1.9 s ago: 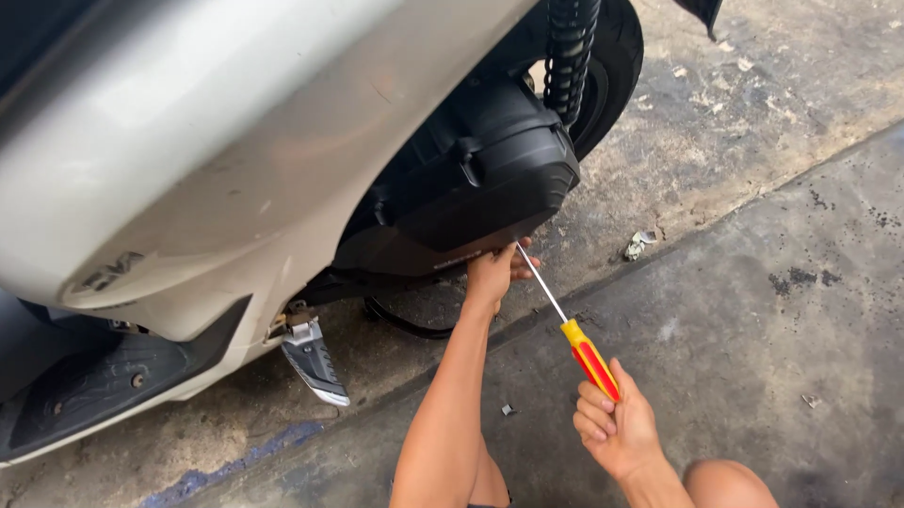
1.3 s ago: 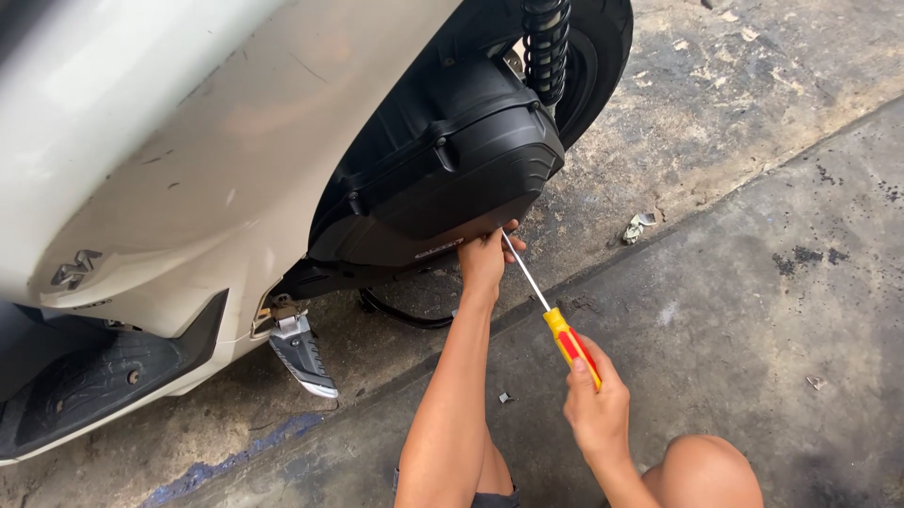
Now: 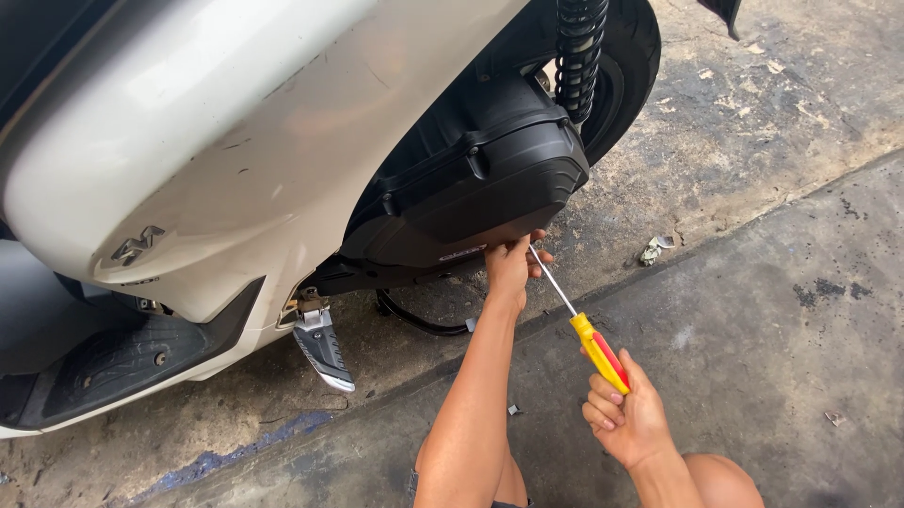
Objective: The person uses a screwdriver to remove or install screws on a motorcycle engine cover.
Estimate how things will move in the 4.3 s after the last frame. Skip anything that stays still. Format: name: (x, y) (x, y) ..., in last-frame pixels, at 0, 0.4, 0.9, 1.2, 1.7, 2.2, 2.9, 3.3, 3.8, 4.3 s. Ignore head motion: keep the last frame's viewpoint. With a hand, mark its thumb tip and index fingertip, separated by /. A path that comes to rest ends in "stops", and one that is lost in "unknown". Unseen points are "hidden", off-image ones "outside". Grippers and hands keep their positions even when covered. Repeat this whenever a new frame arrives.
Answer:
left hand: (528, 230)/(536, 232) (529, 233)/(537, 235) (527, 231)/(533, 234) (526, 234)/(530, 231) (528, 233)/(531, 234) (527, 236)/(535, 235) (523, 239)/(527, 238) (523, 236)/(525, 234) (521, 238)/(524, 234) (523, 240)/(514, 235)
right hand: (627, 354)/(589, 349) (598, 373)/(603, 353) (587, 375)/(603, 343) (622, 356)/(577, 353) (624, 363)/(584, 358) (617, 361)/(581, 354) (593, 373)/(591, 346) (604, 362)/(567, 358) (600, 364)/(590, 349) (605, 363)/(612, 346)

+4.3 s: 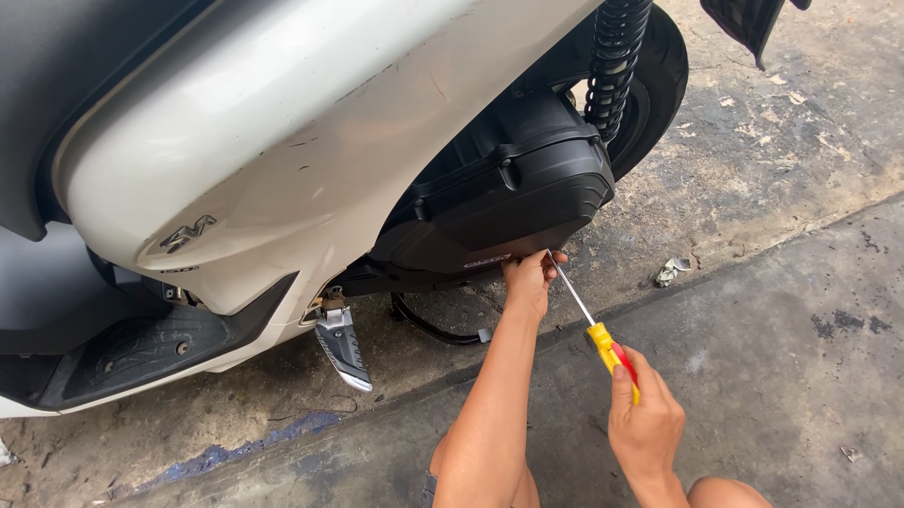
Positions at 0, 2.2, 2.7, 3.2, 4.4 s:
yellow and red screwdriver: (600, 337) hidden hidden outside outside
left hand: (544, 247)/(535, 241) outside unknown

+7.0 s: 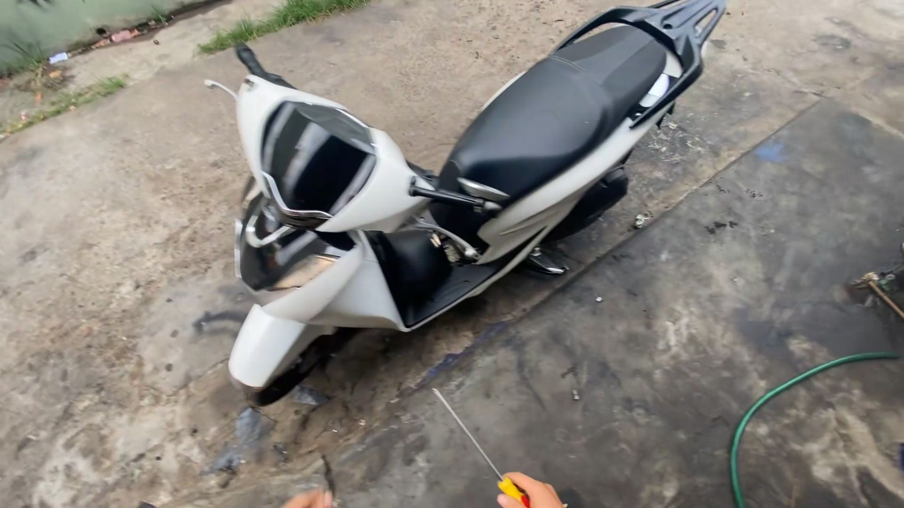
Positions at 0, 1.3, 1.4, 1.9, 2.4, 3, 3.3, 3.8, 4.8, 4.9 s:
yellow and red screwdriver: (504, 483) (680, 310) (674, 302) (615, 304) (592, 291) (589, 280) (590, 279) stops
left hand: (325, 498)/(320, 495) (591, 278)/(595, 280) (586, 278)/(589, 281) (568, 252)/(560, 250) (547, 260)/(544, 256) (548, 248)/(547, 245) (548, 252)/(545, 249) (552, 251)/(549, 249) (554, 242)/(550, 239) (558, 239)/(558, 236)
right hand: (504, 500)/(504, 483) (697, 322)/(682, 307) (690, 313)/(676, 297) (624, 316)/(623, 305) (598, 302)/(600, 295) (592, 289)/(595, 284) (592, 288)/(596, 282) (593, 288)/(596, 282) (595, 280)/(597, 272) (599, 276)/(596, 273)

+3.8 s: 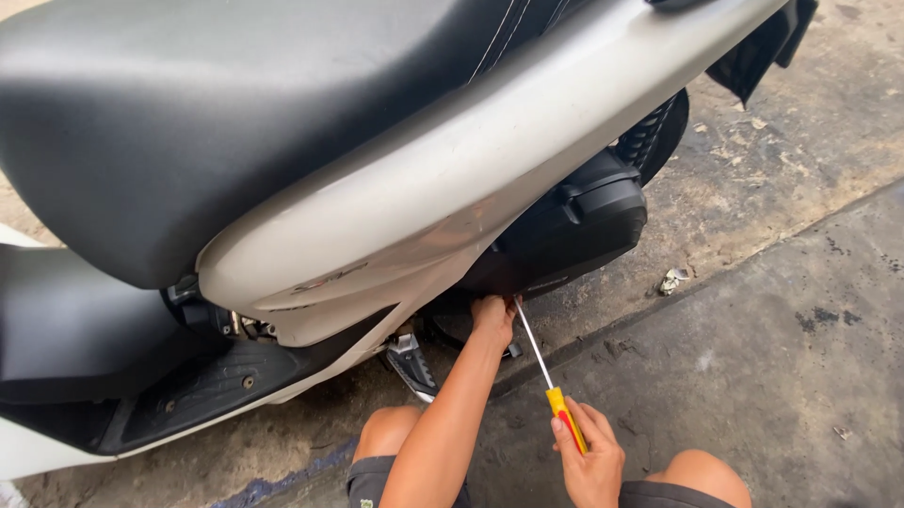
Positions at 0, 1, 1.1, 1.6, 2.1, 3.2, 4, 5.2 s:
yellow and red screwdriver: (555, 397) (562, 382) (564, 379) (565, 380) (566, 381) (566, 381) stops
left hand: (501, 298)/(499, 291) (504, 284)/(498, 276) (510, 281)/(511, 274) (510, 296)/(504, 288) (508, 296)/(505, 285) (507, 299)/(504, 287) (507, 294)/(504, 284) (502, 291)/(501, 284)
right hand: (557, 429)/(568, 409) (566, 409)/(575, 387) (578, 397)/(575, 381) (579, 432)/(588, 407) (602, 417)/(594, 409) (595, 422)/(597, 405) (599, 426)/(591, 417) (609, 419)/(579, 408)

